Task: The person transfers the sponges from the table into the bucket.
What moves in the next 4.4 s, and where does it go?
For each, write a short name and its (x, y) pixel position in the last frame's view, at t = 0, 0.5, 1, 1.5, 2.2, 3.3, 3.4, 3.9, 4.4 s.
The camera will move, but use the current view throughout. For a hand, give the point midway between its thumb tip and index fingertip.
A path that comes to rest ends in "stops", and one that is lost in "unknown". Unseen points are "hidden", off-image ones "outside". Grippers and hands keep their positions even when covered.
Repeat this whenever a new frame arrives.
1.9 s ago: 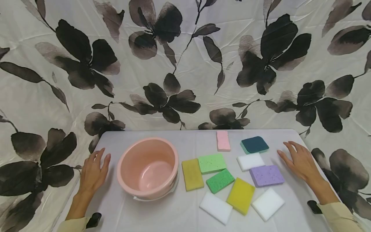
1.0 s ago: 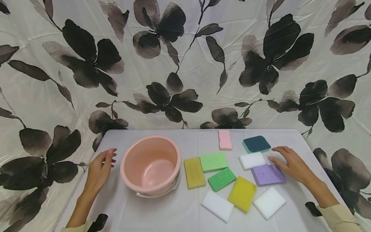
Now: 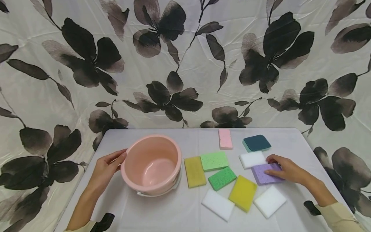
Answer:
purple sponge: (269, 173) (272, 177) (274, 176) (265, 164) (255, 152) (236, 140) (233, 139) (218, 136) (200, 137)
right hand: (258, 167) (262, 171) (265, 170) (262, 161) (255, 150) (237, 137) (235, 136) (220, 133) (202, 133)

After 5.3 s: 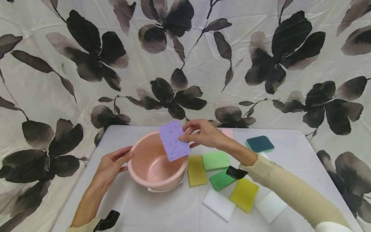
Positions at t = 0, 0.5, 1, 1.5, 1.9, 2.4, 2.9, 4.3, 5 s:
purple sponge: (174, 140) (162, 149) (157, 161) (159, 169) (160, 172) stops
right hand: (176, 136) (164, 144) (157, 155) (157, 165) (156, 166) (159, 166) (156, 156) (185, 140) (198, 145)

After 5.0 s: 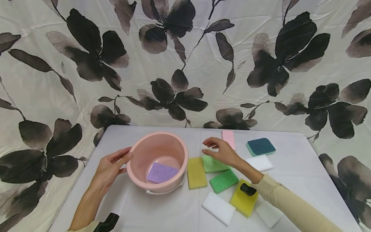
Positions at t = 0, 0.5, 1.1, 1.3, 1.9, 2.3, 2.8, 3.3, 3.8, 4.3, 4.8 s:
pink plastic bucket: (158, 162) (157, 163) (156, 164) (156, 164) (156, 164) (155, 158) (156, 151) (155, 156) (151, 159) (152, 158) (156, 155)
light green sponge: (216, 163) (216, 163) (215, 167) (217, 168) (217, 165) (209, 150) (202, 132) (193, 132) (171, 140) (162, 141) (163, 140)
left hand: (128, 150) (128, 150) (127, 150) (127, 150) (127, 151) (127, 143) (129, 136) (128, 141) (124, 143) (125, 143) (129, 140)
right hand: (198, 147) (202, 155) (204, 161) (206, 160) (211, 156) (210, 145) (206, 131) (197, 128) (179, 132) (168, 133) (164, 134)

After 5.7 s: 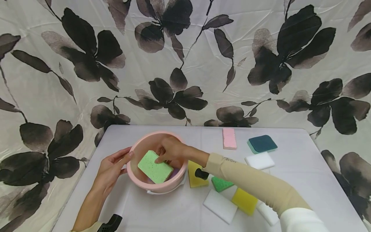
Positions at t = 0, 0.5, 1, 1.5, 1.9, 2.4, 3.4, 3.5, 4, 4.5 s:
right hand: (153, 159) (153, 166) (156, 168) (154, 163) (155, 153) (162, 144) (186, 137) (188, 138) (194, 144) (196, 153)

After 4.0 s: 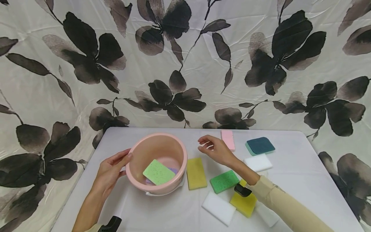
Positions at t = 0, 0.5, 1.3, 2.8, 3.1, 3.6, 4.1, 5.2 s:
mustard yellow sponge: (197, 173) (197, 173) (196, 173) (205, 158) (204, 154) (198, 146) (182, 142) (164, 151)
right hand: (193, 145) (195, 154) (194, 163) (203, 144) (201, 139) (194, 131) (179, 127) (155, 140)

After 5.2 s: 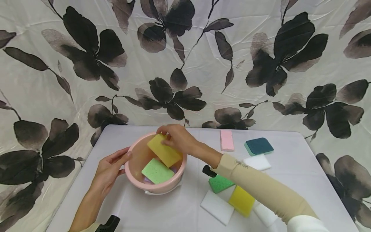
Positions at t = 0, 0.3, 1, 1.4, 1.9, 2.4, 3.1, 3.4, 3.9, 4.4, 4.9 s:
right hand: (155, 139) (152, 144) (152, 146) (153, 146) (160, 144) (168, 141) (187, 141) (194, 143) (204, 150) (209, 160) (212, 173)

